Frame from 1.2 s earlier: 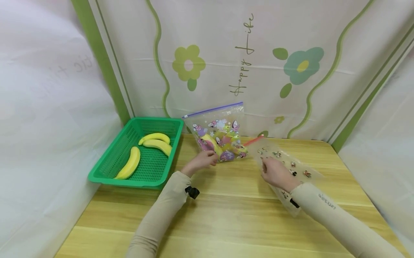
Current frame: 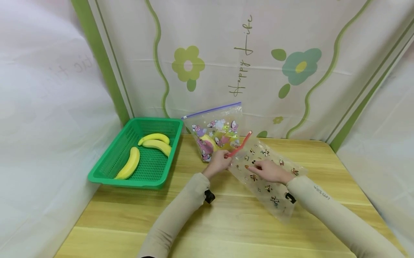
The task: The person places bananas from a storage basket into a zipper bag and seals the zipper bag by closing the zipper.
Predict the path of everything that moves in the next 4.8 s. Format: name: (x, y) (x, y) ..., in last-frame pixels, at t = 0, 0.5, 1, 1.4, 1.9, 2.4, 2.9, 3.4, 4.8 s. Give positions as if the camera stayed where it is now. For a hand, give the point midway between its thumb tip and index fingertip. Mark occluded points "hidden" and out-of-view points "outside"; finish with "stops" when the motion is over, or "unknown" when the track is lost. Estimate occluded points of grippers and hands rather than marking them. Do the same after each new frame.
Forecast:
clear printed bag with red zipper: (268, 178) (265, 177) (263, 178) (263, 175) (259, 168) (256, 161) (256, 161) (255, 160) (250, 161)
left hand: (233, 159) (233, 162) (237, 161) (237, 162) (239, 165) (241, 165) (243, 167) (243, 167) (234, 159)
right hand: (254, 173) (254, 147) (247, 144) (251, 140) (251, 139) (249, 138) (250, 137) (250, 137) (250, 149)

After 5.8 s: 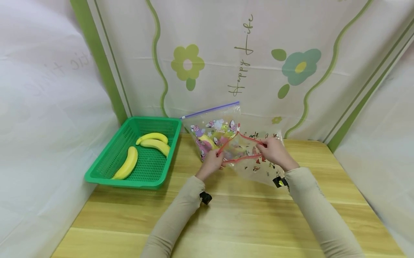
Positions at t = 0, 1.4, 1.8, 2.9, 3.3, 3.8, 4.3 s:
clear printed bag with red zipper: (256, 159) (256, 162) (256, 164) (258, 168) stops
left hand: (224, 155) (228, 153) (216, 140) (165, 133) (153, 138) (143, 144) unknown
right hand: (258, 149) (258, 150) (258, 152) (258, 155) stops

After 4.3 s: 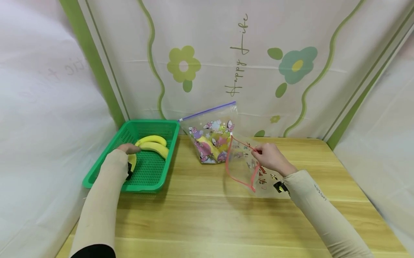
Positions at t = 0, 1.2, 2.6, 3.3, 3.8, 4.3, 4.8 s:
large yellow banana: hidden (151, 166) (152, 164) (152, 146) (153, 127) (174, 123) (197, 131)
right hand: (255, 157) (256, 158) (257, 158) (255, 157) (254, 152) (253, 149) (254, 148)

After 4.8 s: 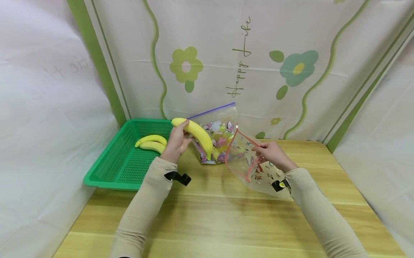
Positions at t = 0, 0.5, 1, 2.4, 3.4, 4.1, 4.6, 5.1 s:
large yellow banana: (198, 133) (216, 140) (225, 146) (231, 153) (242, 162) (248, 165) (253, 166) (258, 172)
left hand: (188, 120) (204, 129) (217, 137) (227, 147) (234, 158) (238, 165) (242, 162) (240, 157)
right hand: (254, 150) (252, 150) (251, 148) (252, 142) (253, 140) (254, 139) (256, 139) (259, 139)

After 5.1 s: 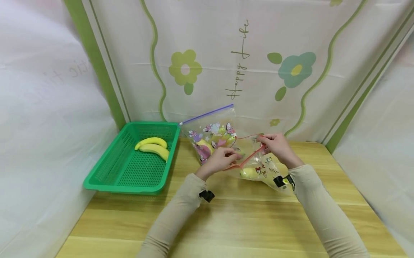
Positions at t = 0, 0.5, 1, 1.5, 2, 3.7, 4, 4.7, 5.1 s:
large yellow banana: (155, 149) (155, 149) (155, 149) (155, 149) (162, 155) (156, 155) (156, 156) (155, 156) (153, 154)
left hand: (240, 158) (210, 149) (185, 143) (169, 142) (164, 148) (152, 156) unknown

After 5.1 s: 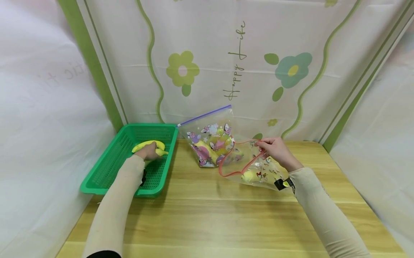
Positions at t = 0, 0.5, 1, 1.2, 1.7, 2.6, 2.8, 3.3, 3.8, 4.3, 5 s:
large yellow banana: (151, 156) (149, 159) (150, 159) (152, 157) (151, 151) (158, 137) (166, 138) (188, 145) (206, 151) (219, 158) (226, 163)
left hand: (158, 154) (161, 150) (162, 144) (158, 141) (147, 132) (149, 117) (157, 119) (177, 129) (195, 139) (212, 145) (226, 154)

